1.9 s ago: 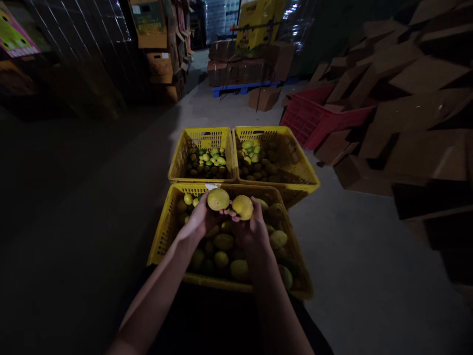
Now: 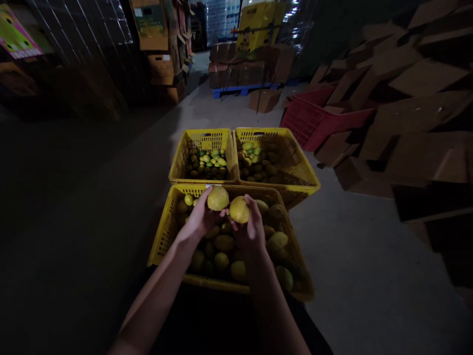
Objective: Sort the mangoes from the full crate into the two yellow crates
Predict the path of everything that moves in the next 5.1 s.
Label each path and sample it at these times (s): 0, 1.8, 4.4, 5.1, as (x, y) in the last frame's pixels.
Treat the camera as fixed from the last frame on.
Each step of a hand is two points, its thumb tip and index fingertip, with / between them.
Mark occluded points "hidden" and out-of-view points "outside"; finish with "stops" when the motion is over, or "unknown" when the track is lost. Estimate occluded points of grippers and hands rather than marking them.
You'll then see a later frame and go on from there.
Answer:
large greenish-yellow mango: (217, 198) hidden (208, 204) (218, 211)
round yellow mango: (239, 209) (244, 207) (234, 205) (221, 195)
right hand: (246, 192)/(238, 201) (249, 200)/(244, 197) (242, 194)/(237, 191) (203, 218)/(212, 196)

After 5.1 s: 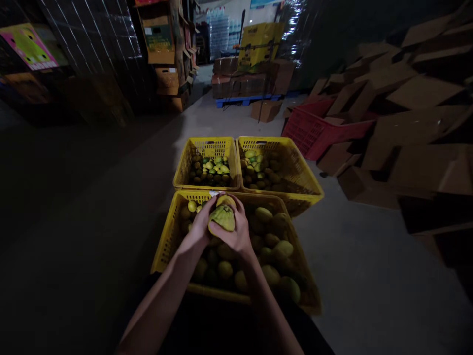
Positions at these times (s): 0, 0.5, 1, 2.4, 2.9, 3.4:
large greenish-yellow mango: (223, 218) (236, 218) (241, 218) (251, 205) (253, 212) (263, 220)
round yellow mango: (226, 202) (220, 209) (225, 210) (227, 197) (227, 205) (230, 223)
left hand: (217, 198)/(219, 195) (214, 198)/(216, 199) (230, 206)/(228, 202) (223, 202)/(223, 191) (220, 196)/(230, 197) (229, 199)/(232, 206)
right hand: (209, 225)/(218, 203) (232, 221)/(238, 210) (248, 202)/(240, 203) (254, 203)/(250, 194) (264, 201)/(254, 202) (272, 208)/(263, 210)

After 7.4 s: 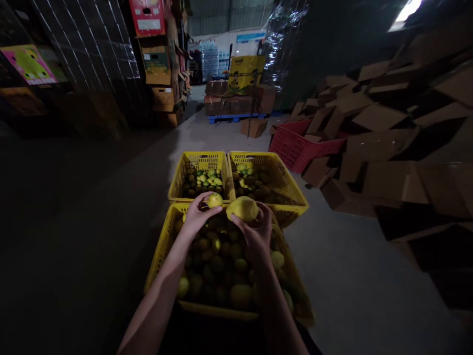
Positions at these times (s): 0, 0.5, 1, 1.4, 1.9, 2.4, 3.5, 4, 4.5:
large greenish-yellow mango: (242, 209) (245, 209) (239, 211) (239, 209) (232, 218) (230, 222) (234, 219) (235, 216) (236, 210)
small yellow-green mango: (214, 200) (219, 204) (216, 204) (219, 205) (216, 209) (215, 213) (212, 210) (212, 205) (217, 202)
left hand: (222, 207)/(215, 194) (227, 211)/(222, 197) (222, 213)/(215, 198) (220, 210)/(217, 197) (211, 202)/(218, 206) (215, 201)/(220, 205) (209, 205)/(217, 205) (217, 202)/(217, 199) (217, 202)/(216, 199)
right hand: (236, 214)/(251, 202) (243, 214)/(244, 206) (227, 218)/(243, 204) (230, 220)/(247, 206) (237, 209)/(226, 217) (236, 212)/(229, 213) (241, 208)/(230, 211) (235, 213)/(240, 209) (231, 216)/(239, 206)

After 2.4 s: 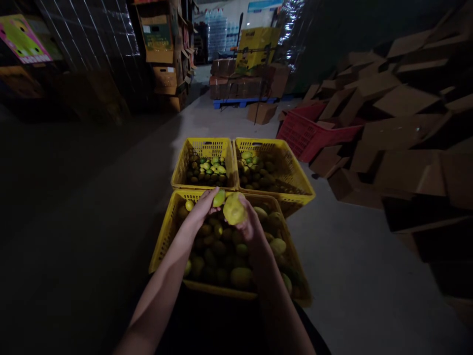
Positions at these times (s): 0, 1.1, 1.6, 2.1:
large greenish-yellow mango: (234, 209) (238, 206) (240, 203) (241, 197)
small yellow-green mango: (219, 199) (216, 197) (217, 192) (221, 188)
right hand: (241, 199)/(234, 200) (246, 195)/(235, 198) (240, 200)/(245, 196) (236, 203)/(245, 193)

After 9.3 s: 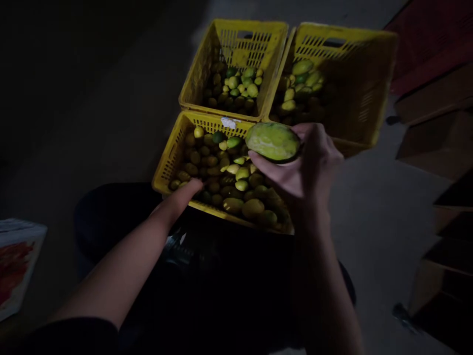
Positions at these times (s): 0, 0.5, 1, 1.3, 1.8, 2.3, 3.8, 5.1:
long green mango: (273, 142) (298, 133) (262, 158) (239, 173) (296, 145) (292, 136) (257, 156) hidden
plump yellow-green mango: hidden (209, 168) (215, 153) (206, 141) (233, 145) (224, 127) (217, 140) (199, 158)
right hand: (256, 148)/(283, 136) (278, 141)/(304, 139) unknown

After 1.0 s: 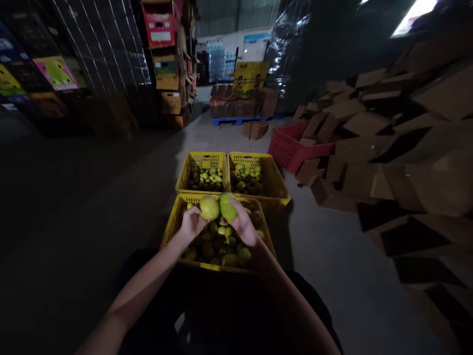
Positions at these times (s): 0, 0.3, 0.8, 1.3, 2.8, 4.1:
long green mango: (229, 205) (222, 212) (238, 197) (235, 195) (228, 205) hidden
plump yellow-green mango: (209, 207) (202, 204) (216, 203) (211, 195) (208, 203) (202, 209)
left hand: (203, 208)/(207, 199) (195, 193)/(202, 190) (206, 188)/(216, 192) (201, 185)/(210, 186) (199, 191)/(210, 200) unknown

